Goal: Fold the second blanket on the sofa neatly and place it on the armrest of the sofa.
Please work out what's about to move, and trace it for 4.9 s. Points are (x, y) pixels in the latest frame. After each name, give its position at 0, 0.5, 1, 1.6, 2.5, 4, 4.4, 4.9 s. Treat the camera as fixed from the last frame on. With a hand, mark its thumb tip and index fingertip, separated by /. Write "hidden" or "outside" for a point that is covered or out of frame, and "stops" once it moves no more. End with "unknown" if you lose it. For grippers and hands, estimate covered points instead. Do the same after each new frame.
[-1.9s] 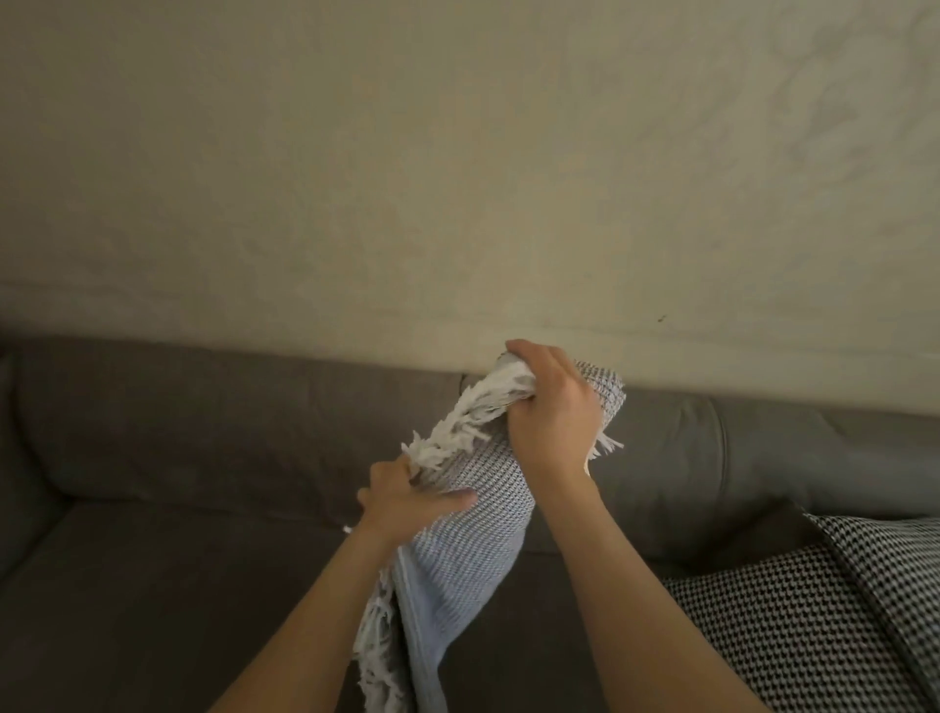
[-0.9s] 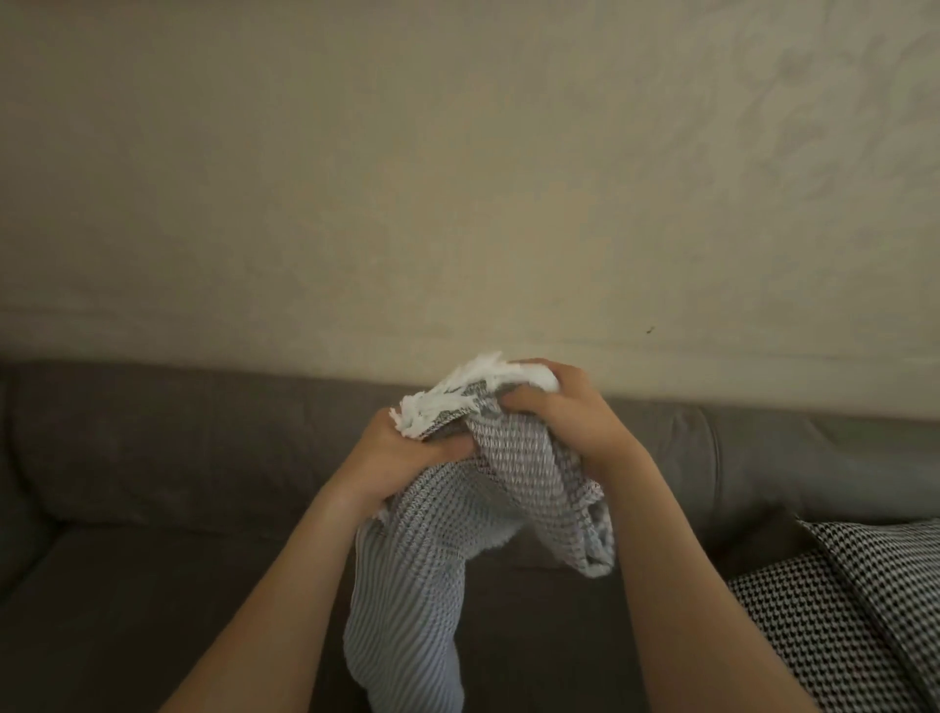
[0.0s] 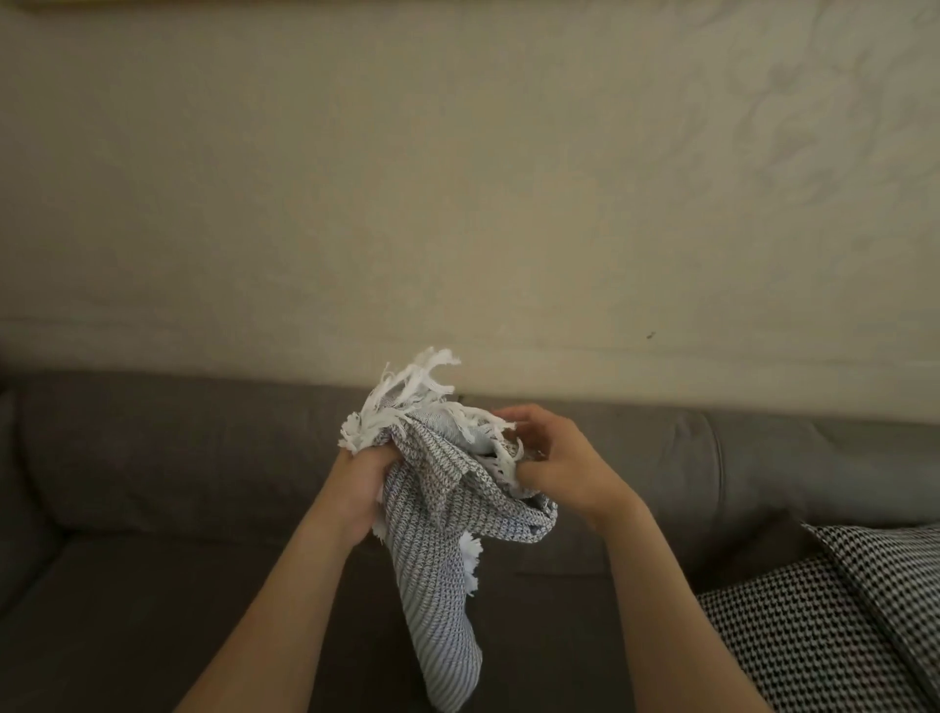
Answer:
gray and white woven fringed blanket: (436, 507) (446, 513) (437, 512) (445, 517) (444, 522) (418, 498) (427, 506) (469, 487)
left hand: (415, 452)/(420, 422) (410, 449)/(442, 440) (411, 446)/(438, 427) (446, 470)/(462, 448) (429, 460)/(435, 445) (430, 413)/(420, 377) (437, 416)/(416, 400) (421, 348)/(420, 333)
right hand: (523, 474)/(496, 427) (517, 387)/(527, 390) (502, 435)/(495, 424) (556, 398)/(536, 384) (495, 372)/(488, 369) (452, 472)/(500, 378) (519, 407)/(516, 415) (445, 336)/(472, 335)

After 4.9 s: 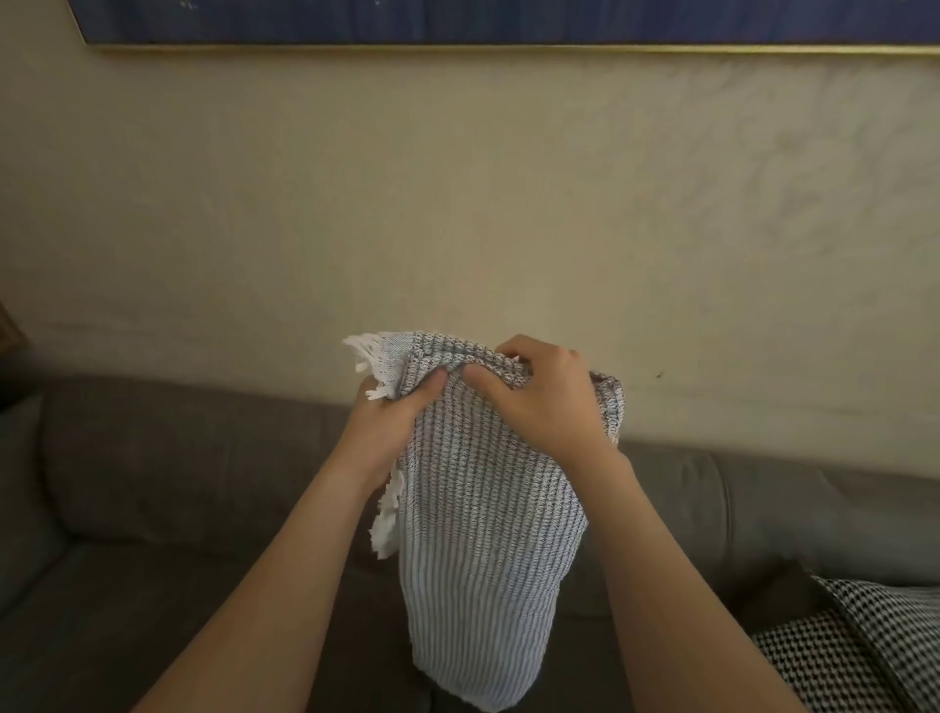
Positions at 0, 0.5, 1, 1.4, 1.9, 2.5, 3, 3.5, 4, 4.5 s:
gray and white woven fringed blanket: (482, 507) (446, 484) (441, 484) (455, 492) (486, 535) (449, 498) (484, 489) (516, 553) (505, 539) (461, 566)
left hand: (443, 373)/(443, 359) (400, 340)/(382, 332) (388, 346)/(375, 343) (383, 384)/(327, 336) (502, 474)/(492, 426) (476, 345)/(466, 340) (389, 396)/(376, 399) (436, 540)/(460, 474) (506, 500)/(491, 456) (470, 426)/(481, 415)
right hand: (467, 363)/(491, 363) (525, 417)/(529, 404) (521, 441)/(525, 429) (499, 386)/(488, 384) (479, 424)/(514, 419) (484, 547)/(492, 535) (557, 468)/(556, 495) (568, 429)/(588, 462) (483, 430)/(499, 419) (483, 432)/(503, 422)

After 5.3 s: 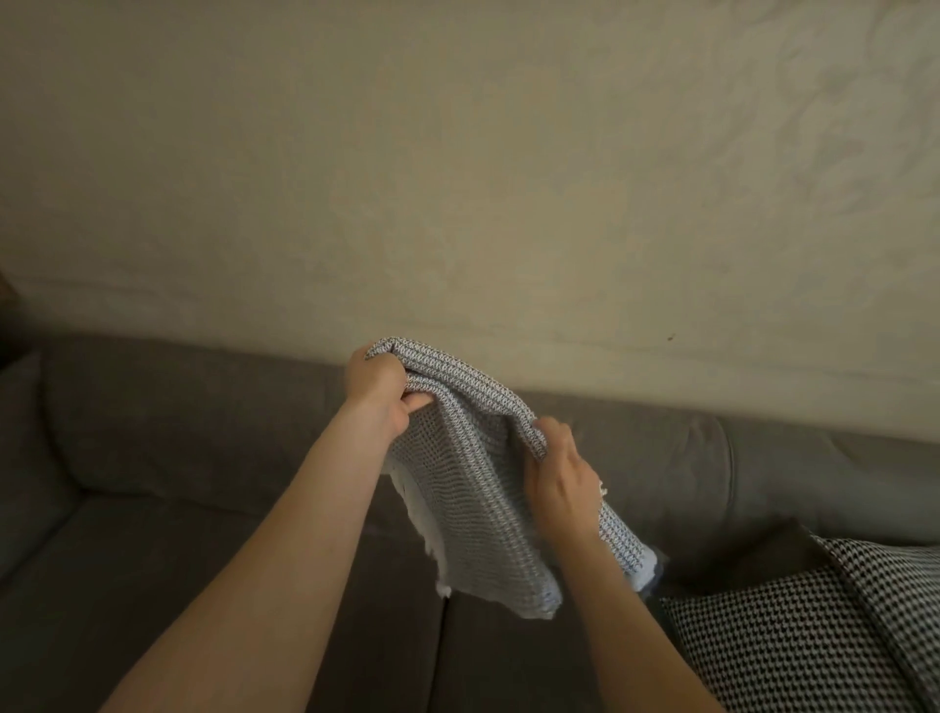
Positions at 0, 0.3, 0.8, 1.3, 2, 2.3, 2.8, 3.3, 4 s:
gray and white woven fringed blanket: (485, 478) (469, 498) (461, 471) (499, 493) (444, 460) (441, 482) (479, 494) (514, 528) (513, 503)
left hand: (390, 373)/(387, 350) (413, 379)/(397, 367) (381, 384)/(366, 352) (428, 438)/(401, 441) (426, 326)/(461, 303) (395, 319)/(423, 312) (364, 412)/(392, 410) (386, 452)/(413, 460) (371, 439)/(381, 425)
right hand: (534, 460)/(537, 424) (503, 459)/(495, 492) (507, 464)/(503, 467) (511, 442)/(493, 433) (519, 484)/(507, 479) (504, 479)/(493, 455) (541, 473)/(544, 466) (583, 474)/(566, 454) (552, 465)/(567, 460)

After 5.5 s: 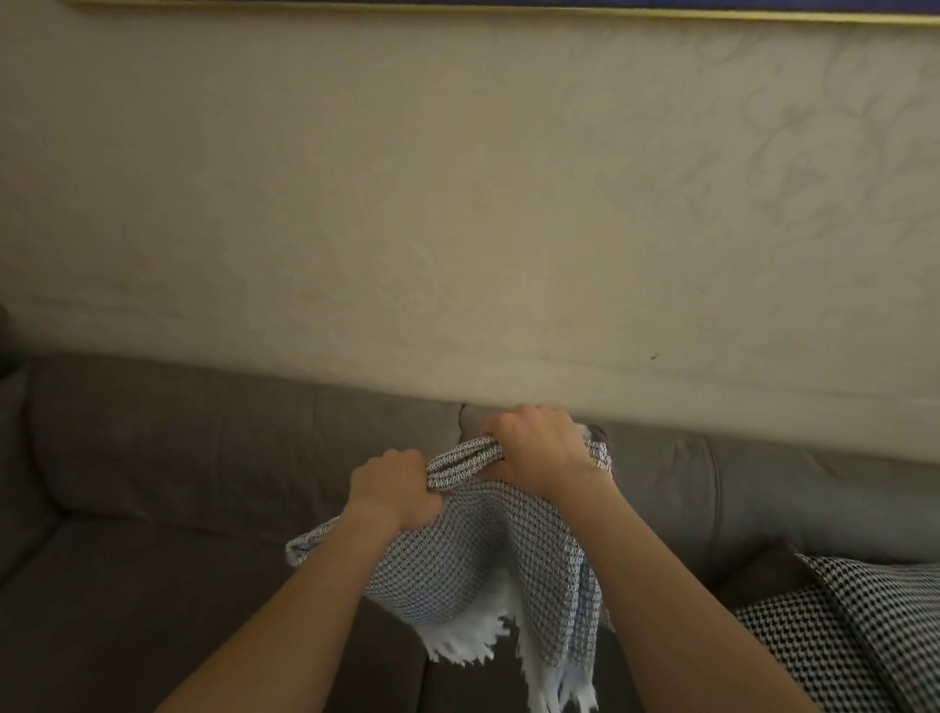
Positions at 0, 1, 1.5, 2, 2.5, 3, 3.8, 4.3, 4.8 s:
gray and white woven fringed blanket: (492, 544) (426, 527) (436, 560) (413, 537) (413, 582) (281, 559) outside (19, 488) outside
left hand: (451, 490)/(425, 479) (421, 460)/(423, 446) (425, 522)/(410, 446) (445, 469)/(425, 443) (397, 472)/(401, 472) (256, 466)/(243, 450) outside/(13, 471) outside/(12, 454) outside
right hand: (477, 468)/(492, 439) (427, 526)/(448, 451) (449, 500)/(458, 450) (473, 458)/(527, 422) (451, 455)/(445, 461) (285, 492)/(312, 446) (77, 412)/(121, 410) (83, 426)/(97, 447) (42, 416)/(98, 367)

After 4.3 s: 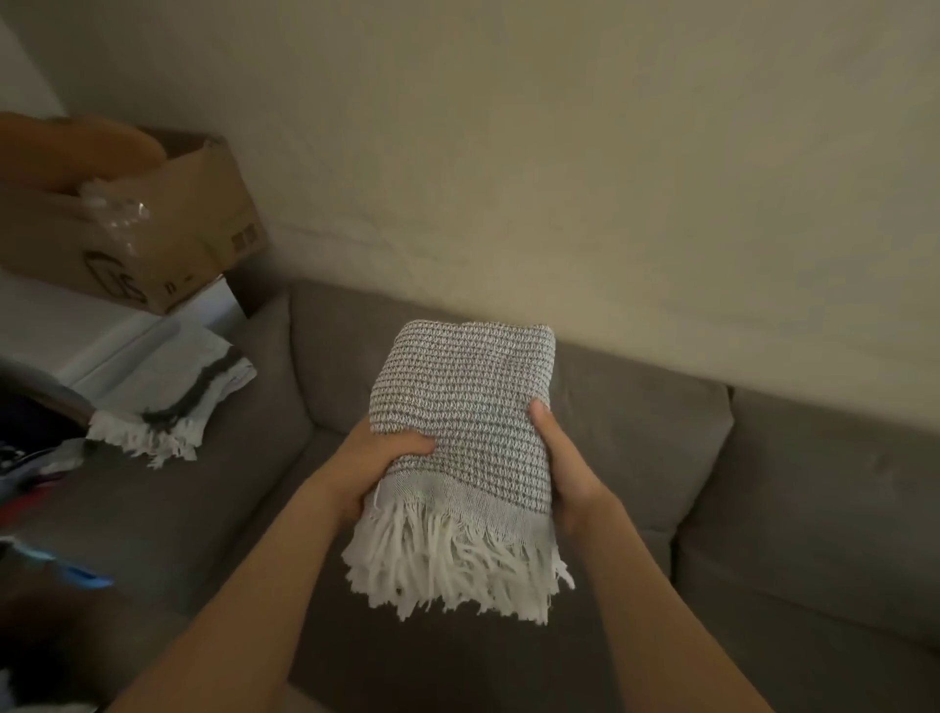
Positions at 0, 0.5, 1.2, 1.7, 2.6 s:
gray and white woven fringed blanket: (466, 463) (405, 415) (168, 364) (156, 358) (164, 356)
left hand: (438, 450)/(434, 419) (382, 368)/(375, 375) (163, 334)/(148, 330) (168, 360)/(151, 336) (194, 368)/(162, 332)
right hand: (519, 407)/(496, 420) (438, 379)/(474, 330) (187, 348)/(226, 305) (178, 367)/(229, 347) (184, 348)/(202, 330)

